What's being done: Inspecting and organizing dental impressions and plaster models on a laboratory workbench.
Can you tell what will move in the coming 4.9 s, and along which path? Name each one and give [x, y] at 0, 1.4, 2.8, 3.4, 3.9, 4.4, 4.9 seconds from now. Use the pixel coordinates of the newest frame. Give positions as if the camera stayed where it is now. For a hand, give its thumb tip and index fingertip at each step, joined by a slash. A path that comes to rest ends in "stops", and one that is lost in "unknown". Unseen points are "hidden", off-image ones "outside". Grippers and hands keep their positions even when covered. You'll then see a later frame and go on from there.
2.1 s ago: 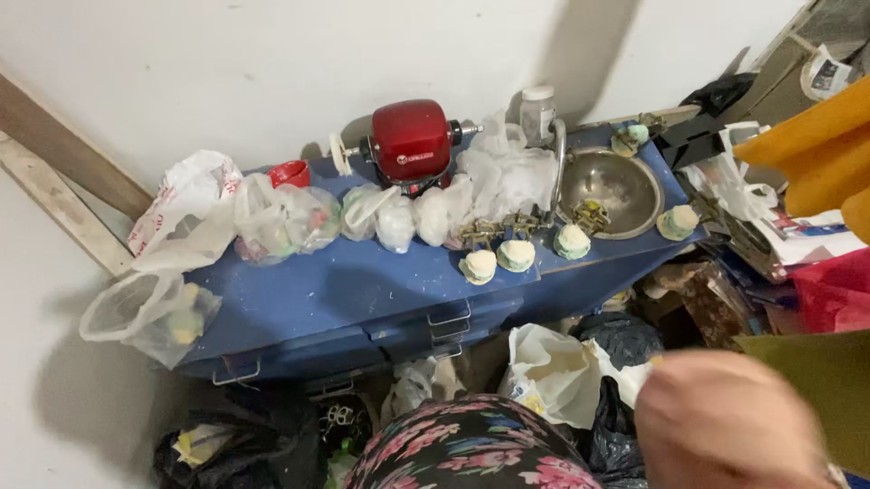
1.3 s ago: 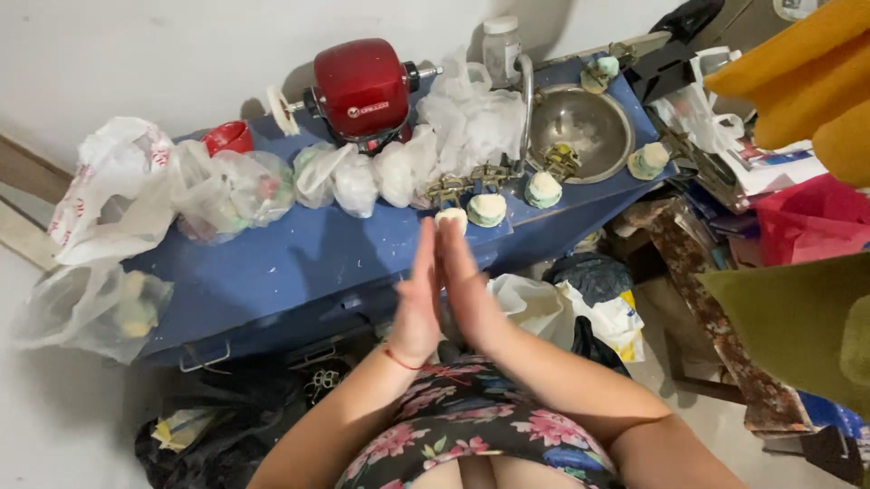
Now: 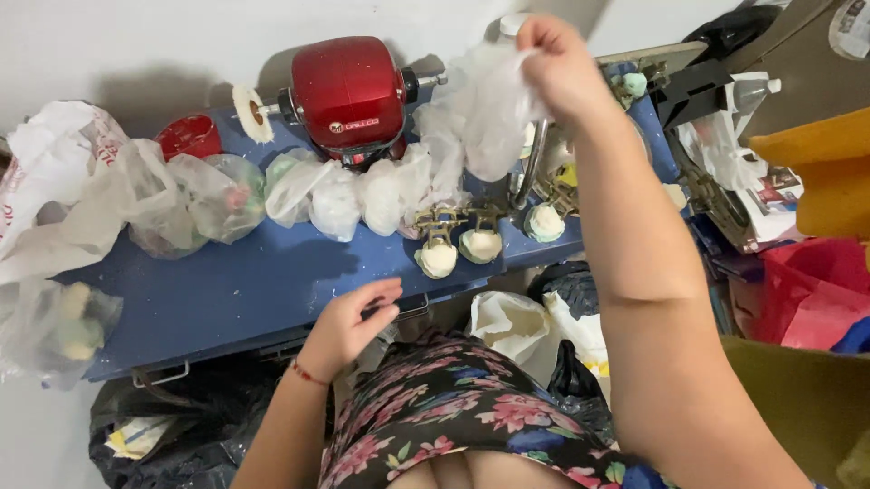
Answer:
bunch of translucent plastic bags: [489, 111] [273, 236] outside outside outside outside outside
plastic bag holding a pink denture model: hidden [521, 96] outside outside outside outside outside
left hand: [393, 310]/[400, 285] [360, 283]/[337, 236] outside outside outside outside outside
right hand: [527, 79]/[525, 65] [546, 45]/[549, 56] outside outside outside outside outside

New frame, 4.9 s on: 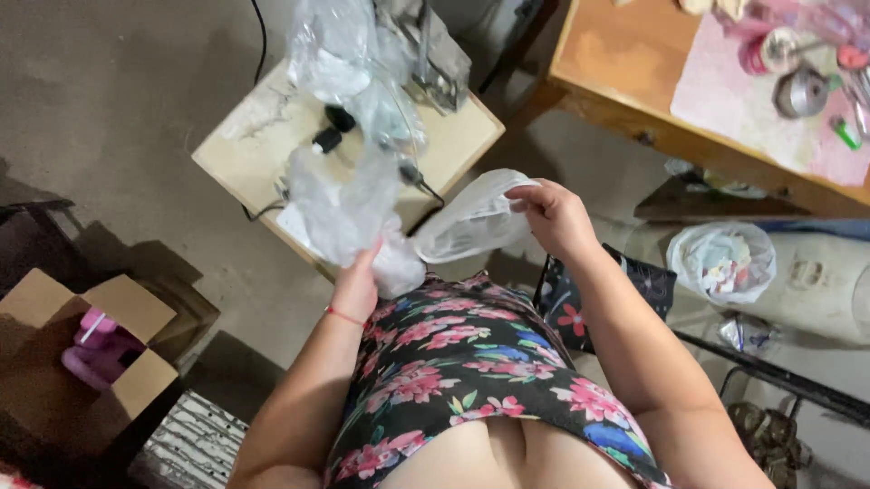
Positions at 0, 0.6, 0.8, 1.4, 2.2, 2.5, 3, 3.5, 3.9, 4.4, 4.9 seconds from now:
bunch of translucent plastic bags: [348, 215] [257, 204] [268, 220] [249, 253] [244, 58] [323, 48] [364, 42] stops
plastic bag holding a pink denture model: [473, 217] [411, 63] [367, 62] [367, 62] [421, 90] [463, 119] [460, 110] [461, 118] [472, 112] [477, 116] [465, 111]
clear plastic bag holding a green model: [381, 109] [381, 109] [381, 109] [356, 114] [327, 123] [317, 127] stops
handwritten paper note: hidden hidden hidden hidden [457, 137] [457, 137] [457, 137] [473, 143] [488, 149] [511, 158] [517, 162]
left hand: [391, 226]/[380, 227] [298, 225]/[300, 222] [317, 245]/[311, 236] [310, 272]/[312, 258] [343, 71]/[323, 60] [386, 78]/[357, 78] [451, 166]/[442, 150] [429, 166]/[426, 132] [436, 173]/[439, 131] [447, 176]/[445, 126] [449, 184]/[437, 149]
right hand: [528, 206]/[508, 192] [482, 109]/[476, 120] [402, 80]/[373, 63] [345, 90]/[331, 90] [474, 115]/[453, 113] [482, 167]/[464, 166] [461, 169]/[453, 172] [454, 134]/[449, 127] [490, 163]/[484, 169] [532, 159]/[526, 158] [540, 159]/[536, 158]

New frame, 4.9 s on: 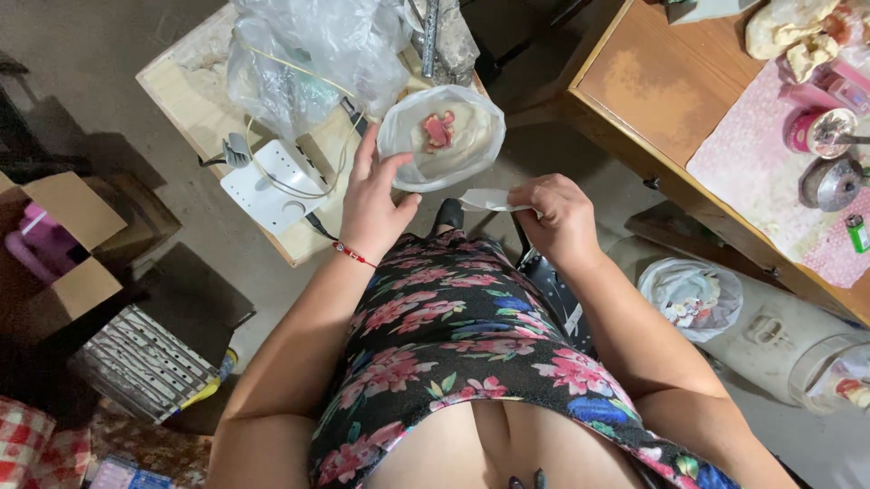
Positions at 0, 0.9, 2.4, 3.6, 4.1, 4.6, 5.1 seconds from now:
handwritten paper note: [489, 201] [489, 201] [462, 192] [472, 233] [464, 190] [457, 150] hidden
left hand: [414, 198]/[408, 158] [421, 213]/[418, 180] [427, 193]/[424, 179] [449, 254]/[451, 248] [448, 160]/[454, 140] [421, 273]/[442, 261] [435, 389]/[445, 388]
right hand: [518, 200]/[512, 201] [519, 199]/[510, 200] [490, 182]/[496, 149] [483, 245]/[479, 233] [508, 232]/[501, 220] [538, 268]/[536, 263] [511, 469]/[511, 486]

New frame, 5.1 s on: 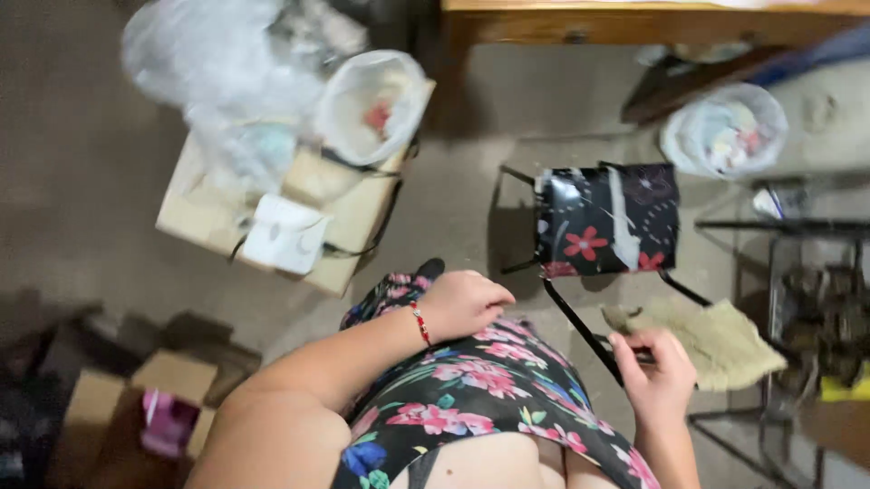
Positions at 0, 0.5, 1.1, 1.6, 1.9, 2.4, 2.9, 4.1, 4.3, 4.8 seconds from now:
left hand: [500, 305]/[511, 302] [721, 484]/[730, 488] outside outside outside outside outside outside outside outside
right hand: [618, 335]/[629, 350] outside outside outside outside outside outside outside outside outside

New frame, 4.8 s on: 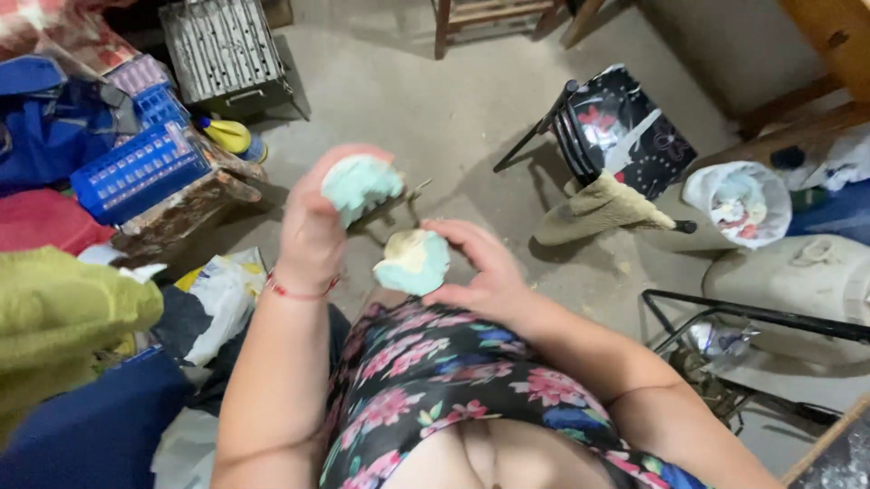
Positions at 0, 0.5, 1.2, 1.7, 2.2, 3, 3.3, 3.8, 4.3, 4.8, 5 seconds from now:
metal articulator with green plaster dental models: [389, 221] outside outside outside outside outside outside outside outside outside outside
left hand: [307, 208]/[389, 153] outside outside outside outside outside outside outside outside outside outside
right hand: [419, 305]/[429, 232] [425, 74]/[458, 14] outside outside outside outside outside outside outside outside outside

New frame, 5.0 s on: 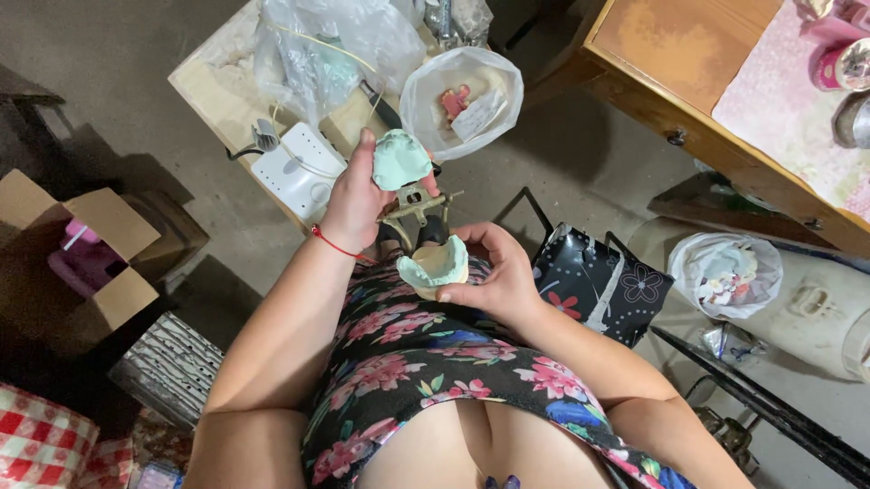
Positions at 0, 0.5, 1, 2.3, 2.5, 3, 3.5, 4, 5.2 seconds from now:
bunch of translucent plastic bags: [351, 27] [351, 27] [351, 27] [351, 27] outside [372, 50] [365, 51] [374, 41] [360, 32]
metal articulator with green plaster dental models: [415, 212] [394, 206] [218, 148] [222, 85] [209, 79] stops
left hand: [378, 125]/[426, 145] [399, 195]/[376, 151] [191, 134]/[151, 81] [206, 108]/[192, 50] [275, 85]/[264, 34] [389, 133]/[378, 132] [356, 103]/[357, 100] [379, 149]/[370, 111] [414, 153]/[378, 114]
right hand: [431, 300]/[453, 242] [418, 279]/[431, 224] [268, 233]/[279, 158] outside [382, 24]/[381, 11] [403, 95]/[421, 83] [400, 84]/[422, 84] [431, 33]/[396, 11] [374, 79]/[380, 75]

